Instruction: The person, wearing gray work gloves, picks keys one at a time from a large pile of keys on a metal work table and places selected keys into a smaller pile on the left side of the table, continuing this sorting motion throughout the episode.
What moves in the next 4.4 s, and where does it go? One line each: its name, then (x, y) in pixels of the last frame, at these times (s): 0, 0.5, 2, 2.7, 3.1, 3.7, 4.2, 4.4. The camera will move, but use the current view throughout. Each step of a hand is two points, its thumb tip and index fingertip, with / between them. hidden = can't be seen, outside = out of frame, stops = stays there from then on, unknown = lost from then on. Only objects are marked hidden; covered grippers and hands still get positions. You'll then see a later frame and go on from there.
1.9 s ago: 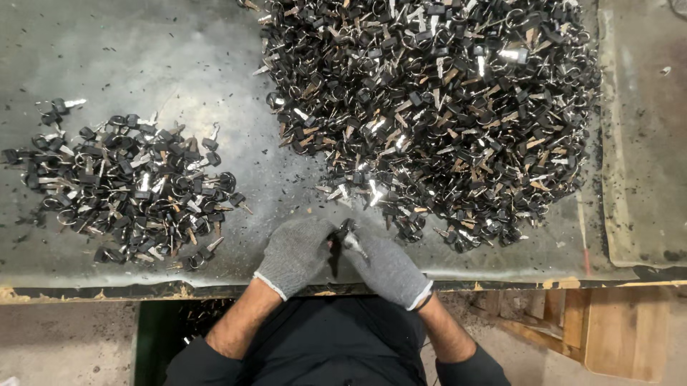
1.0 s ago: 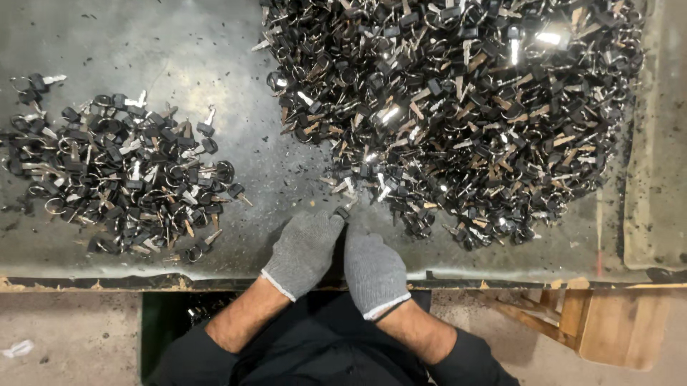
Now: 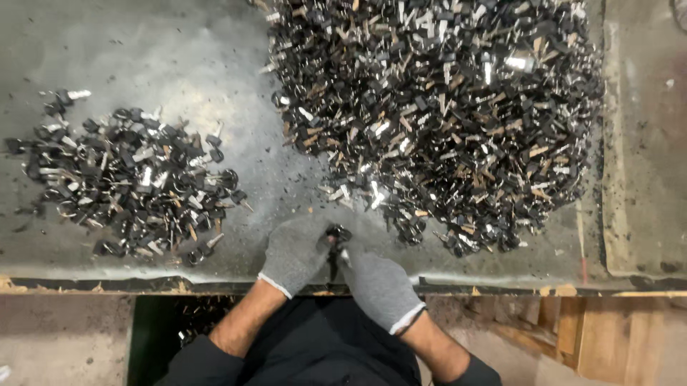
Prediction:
black-headed keys on a ring: (338, 234) (343, 217) (341, 229) hidden hidden hidden hidden hidden
black-headed keys on a ring: (340, 194) (340, 194) (340, 194) (336, 222) (338, 222) (338, 218) (344, 227) (346, 234)
left hand: (328, 238)/(328, 226) (327, 240)/(337, 222) (327, 243)/(341, 225) (324, 237)/(332, 220) (329, 239)/(335, 226) (328, 239)/(342, 224) (330, 244)/(326, 231) (329, 249)/(329, 241)
right hand: (348, 259)/(357, 253) (353, 251)/(358, 224) (344, 250)/(348, 240) (351, 252)/(360, 244) (349, 245)/(355, 226) (354, 253)/(357, 237) (353, 255)/(359, 242) (354, 254)/(362, 251)

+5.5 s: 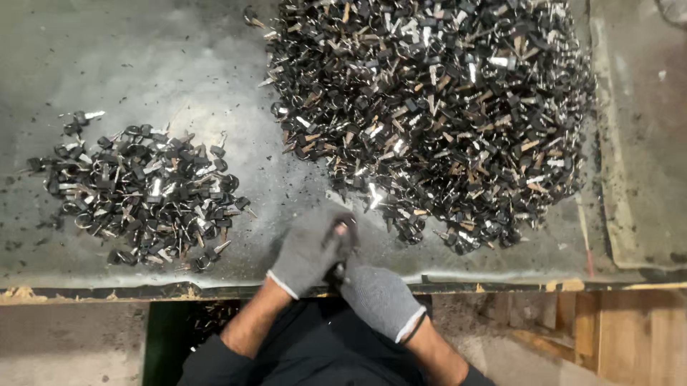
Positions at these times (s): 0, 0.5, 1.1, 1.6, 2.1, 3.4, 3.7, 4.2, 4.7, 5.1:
black-headed keys on a ring: (346, 227) (349, 223) (344, 217) (344, 220) (341, 216) (339, 217) (341, 219) (341, 222) (243, 190) (243, 190)
black-headed keys on a ring: hidden hidden hidden hidden hidden hidden hidden hidden (361, 222) (343, 220)
left hand: (342, 227)/(346, 224) (328, 243)/(336, 225) (331, 242)/(335, 218) (336, 235)/(340, 217) (330, 244)/(334, 226) (331, 232)/(338, 216) (330, 239)/(336, 222) (328, 239)/(334, 221) (351, 230)/(351, 211) (329, 236)/(339, 212)
right hand: (348, 284)/(349, 276) (340, 248)/(352, 232) (350, 241)/(358, 218) (363, 252)/(365, 223) (349, 240)/(354, 229) (357, 251)/(362, 242) (356, 243)/(362, 218) (352, 241)/(359, 233) (358, 253)/(362, 237) (342, 244)/(347, 231)

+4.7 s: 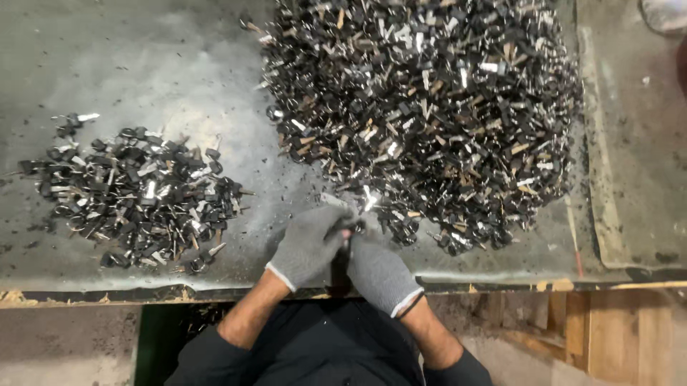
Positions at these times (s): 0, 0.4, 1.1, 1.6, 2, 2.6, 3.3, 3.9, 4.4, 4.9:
black-headed keys on a ring: (355, 225) (337, 222) (342, 225) (332, 219) (336, 225) (338, 228) (339, 225) (340, 227) (341, 231) (332, 228)
left hand: (345, 233)/(345, 214) (324, 239)/(334, 215) (324, 245)/(329, 226) (327, 237)/(331, 221) (325, 238)/(334, 224) (319, 242)/(332, 228) (324, 241)/(323, 233) (315, 248)/(336, 226) (320, 246)/(334, 228) (316, 244)/(314, 226)
right hand: (353, 256)/(356, 240) (337, 247)/(341, 234) (348, 252)/(351, 234) (357, 237)/(368, 232) (347, 243)/(352, 227) (346, 257)/(347, 244) (346, 239)/(353, 237) (346, 261)/(346, 244) (354, 250)/(359, 240) (346, 246)/(356, 229)

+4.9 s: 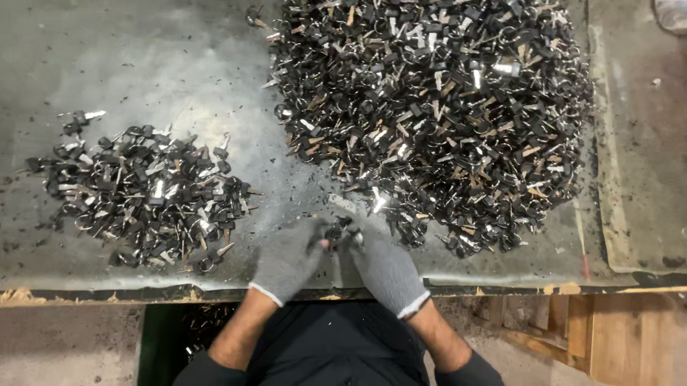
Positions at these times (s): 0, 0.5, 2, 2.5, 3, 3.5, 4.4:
black-headed keys on a ring: (338, 229) (347, 229) (343, 217) (340, 237) (341, 236) (336, 237) (248, 200)
left hand: (322, 245)/(321, 227) (338, 233)/(355, 218) (325, 241)/(340, 226) (329, 247)/(329, 232) (326, 247)/(328, 233) (325, 250)/(323, 248) (358, 185)/(357, 175)
right hand: (353, 248)/(362, 231) (354, 253)/(364, 250) (357, 256)/(357, 224) (360, 260)/(364, 249) (352, 258)/(357, 247) (348, 259)/(358, 241) (343, 251)/(356, 209)

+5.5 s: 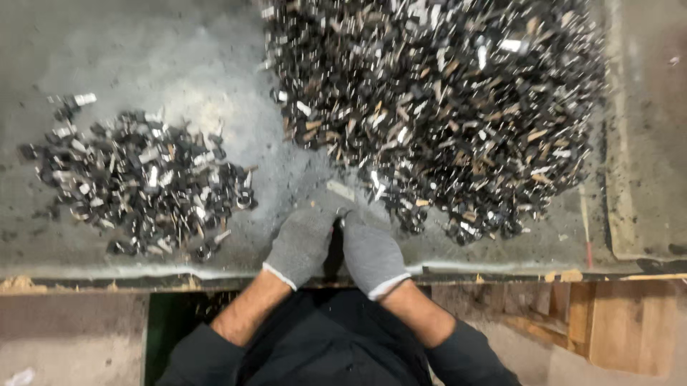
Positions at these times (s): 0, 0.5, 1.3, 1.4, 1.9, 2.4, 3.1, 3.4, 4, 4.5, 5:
left hand: (327, 228)/(342, 209) (331, 226)/(332, 213) (326, 227)/(335, 205) (327, 227)/(333, 206) (326, 233)/(343, 216) (333, 242)/(336, 222) (328, 230)/(327, 218) (327, 229)/(326, 222) (322, 228)/(328, 210) (325, 231)/(323, 222) (330, 234)/(331, 224)
right hand: (354, 235)/(358, 224) (348, 228)/(352, 221) (347, 232)/(356, 222) (349, 237)/(359, 211) (348, 248)/(353, 234) (351, 232)/(357, 221) (343, 240)/(351, 227) (351, 239)/(357, 198) (350, 237)/(356, 222) (354, 236)/(364, 208) (346, 238)/(352, 209)

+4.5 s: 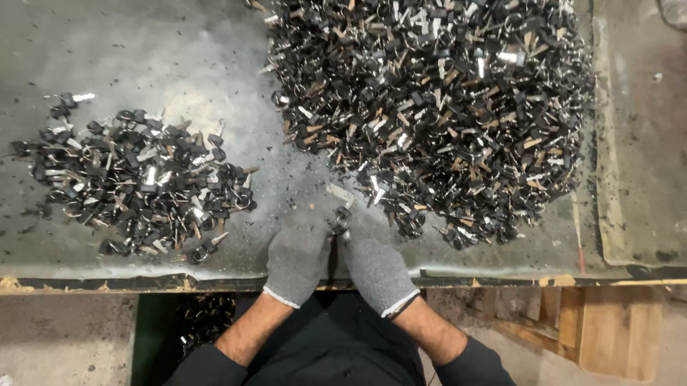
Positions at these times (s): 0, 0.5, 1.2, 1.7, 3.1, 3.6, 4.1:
black-headed keys on a ring: (341, 218) (340, 217) (226, 127) stops
black-headed keys on a ring: hidden hidden (365, 172) (367, 177) (340, 222) (347, 228) (345, 211)
left hand: (323, 238)/(322, 229) (328, 241)/(329, 231) (370, 159)/(368, 154) (367, 173)/(368, 164) (331, 234)/(336, 222) (344, 226)/(348, 211) (331, 231)/(336, 213)
right hand: (352, 243)/(362, 216) (344, 246)/(351, 216) (354, 248)/(360, 223) (350, 256)/(356, 236) (344, 237)/(351, 222) (330, 268)/(341, 246) (344, 242)/(358, 202)

